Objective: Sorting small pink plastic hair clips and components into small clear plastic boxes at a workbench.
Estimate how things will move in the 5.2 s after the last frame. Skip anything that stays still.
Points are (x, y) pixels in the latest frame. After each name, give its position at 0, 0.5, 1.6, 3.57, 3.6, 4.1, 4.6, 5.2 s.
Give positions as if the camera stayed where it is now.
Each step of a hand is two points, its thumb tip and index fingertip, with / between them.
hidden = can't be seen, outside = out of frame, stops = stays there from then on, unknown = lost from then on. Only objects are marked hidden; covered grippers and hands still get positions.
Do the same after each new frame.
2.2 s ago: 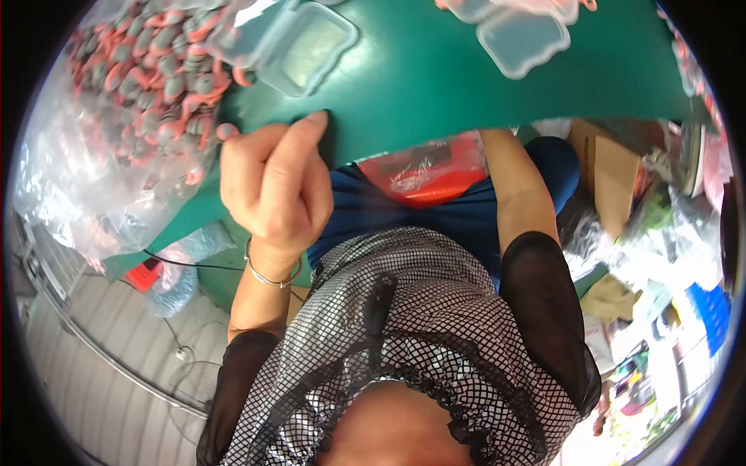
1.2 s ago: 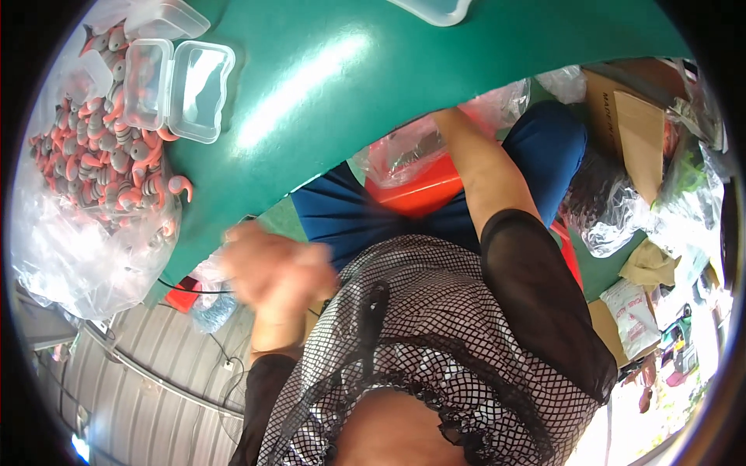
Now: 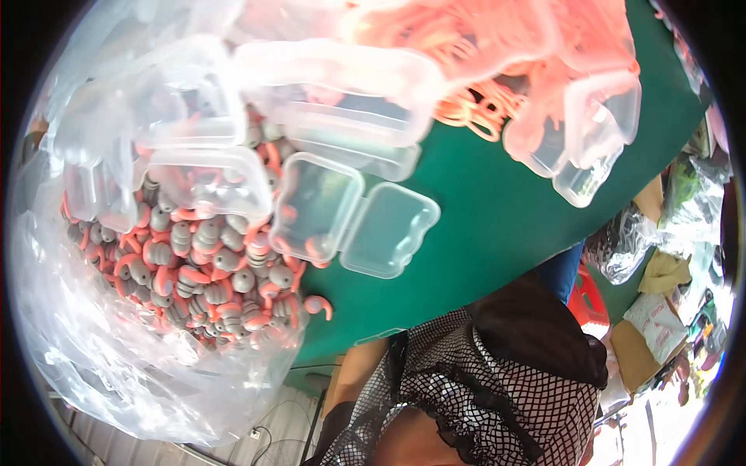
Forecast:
clear hinged plastic box: hidden (451, 250) (489, 179) (481, 173) (481, 174) (478, 165) (486, 155) (496, 161)
left hand: (394, 245)/(392, 234) (434, 255)/(429, 235) (471, 207)/(439, 168) (481, 217)/(467, 193) (481, 217)/(467, 195) (490, 215)/(469, 204) (488, 216)/(469, 202) (486, 204)/(470, 165)
right hand: (405, 143)/(411, 141) (444, 157)/(452, 152) (511, 169)/(515, 148) (509, 192)/(502, 189) (509, 195)/(502, 190) (510, 163)/(509, 142) (510, 151)/(529, 142) (577, 129)/(555, 105)

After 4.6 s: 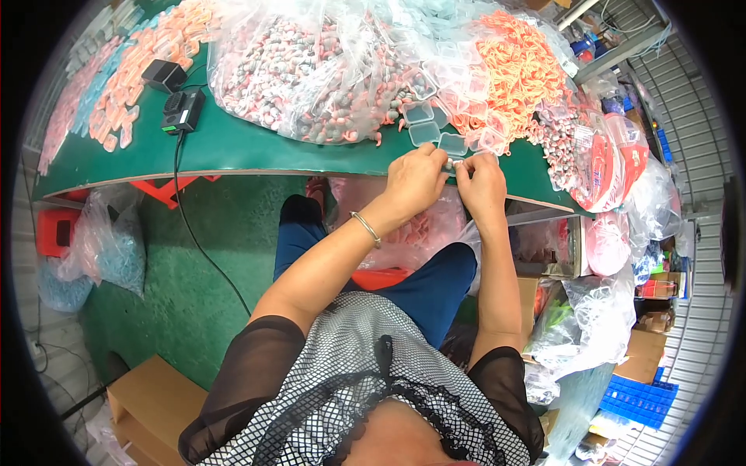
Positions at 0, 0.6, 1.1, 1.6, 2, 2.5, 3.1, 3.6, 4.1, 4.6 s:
clear hinged plastic box: (452, 155) (455, 156) (454, 154) (454, 154) (456, 159) (459, 164) (457, 171) (451, 176) (448, 222) hidden
clear hinged plastic box: (488, 152) (488, 152) (488, 152) (488, 152) (488, 152) (488, 152) (488, 152) (488, 152) (486, 153) (469, 163)
orange plastic clip: hidden (481, 174) (454, 168) (454, 166) (459, 173) (458, 175) hidden hidden hidden hidden
left hand: (442, 176)/(441, 161) (441, 175)/(446, 154) (442, 173)/(445, 157) (448, 165)/(444, 156) (447, 168)/(444, 158) (449, 168)/(447, 152) (446, 175)/(448, 162) (440, 184)/(445, 169) (439, 226)/(437, 215) (408, 236)/(416, 229)
right hand: (458, 165)/(465, 168) (485, 155)/(480, 156) (456, 170)/(459, 161) (459, 170)/(460, 161) (469, 154)/(473, 137) (463, 175)/(470, 151) (461, 184)/(463, 169) (455, 184)/(457, 168) (497, 147)/(499, 136) (477, 166)/(478, 157)

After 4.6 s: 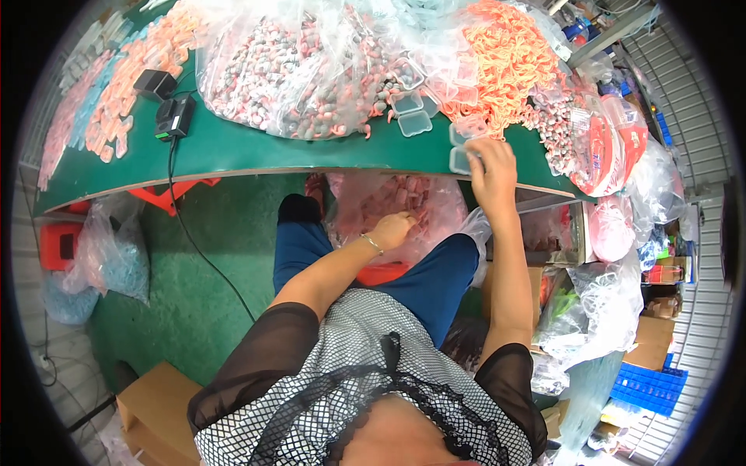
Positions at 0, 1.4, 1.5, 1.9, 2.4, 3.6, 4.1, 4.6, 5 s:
clear hinged plastic box: (463, 151) (444, 150) (444, 150) (444, 150) (444, 150) (448, 155) (442, 157) stops
orange plastic clip: hidden hidden hidden hidden hidden hidden (500, 131) (437, 161) (442, 163)
gray and pink earplug: (367, 130) hidden hidden hidden hidden (443, 165) (440, 167) hidden hidden
left hand: (408, 229)/(416, 223) (382, 146)/(385, 140) (382, 146)/(384, 142) (373, 149)/(383, 142) (414, 156)/(412, 147) (434, 175)/(436, 152) (431, 180)/(433, 151) stops
right hand: (472, 154)/(472, 144) (488, 158)/(490, 149) (510, 155)/(511, 148) (539, 141)/(545, 140) (513, 147)/(511, 140) (492, 136)/(490, 126) (496, 131)/(494, 123) (451, 169)/(448, 160) (456, 148)/(452, 135)

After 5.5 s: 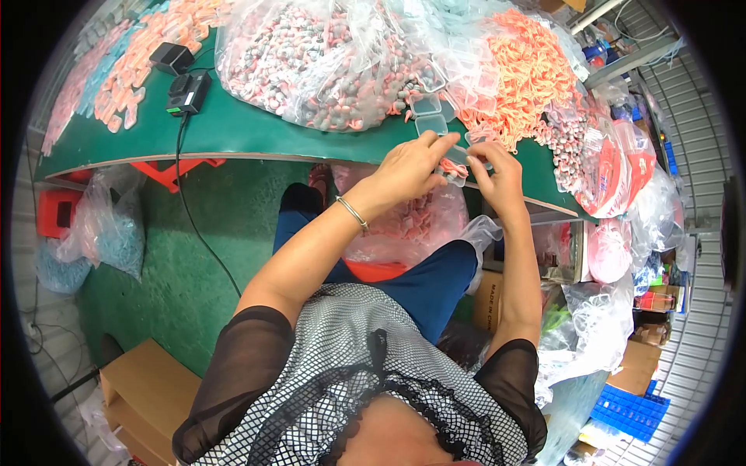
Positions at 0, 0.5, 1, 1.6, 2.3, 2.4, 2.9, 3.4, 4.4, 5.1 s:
clear hinged plastic box: (455, 165) (434, 164) (408, 154) stops
clear hinged plastic box: (428, 114) (428, 114) (437, 124) (445, 154) (464, 162) stops
gray and pink earplug: hidden hidden hidden hidden (444, 137) (445, 139) (458, 167) (463, 170) (471, 176) (470, 177)
left hand: (442, 178)/(456, 140) (424, 168)/(420, 158) (407, 143)/(409, 130) (410, 140)/(416, 114) (449, 134)/(452, 129) (448, 139)/(451, 134) (458, 164)/(455, 157) (469, 174)/(465, 168) (468, 178)/(460, 174) (463, 179)/(460, 173)
right hand: (470, 161)/(473, 150) (439, 169)/(440, 155) (444, 130)/(444, 119) (459, 149)/(461, 148) (445, 174)/(471, 158) (450, 170)/(474, 156) (557, 162)/(557, 157) (530, 162)/(532, 158) (572, 143)/(588, 144) (568, 137)/(588, 140)

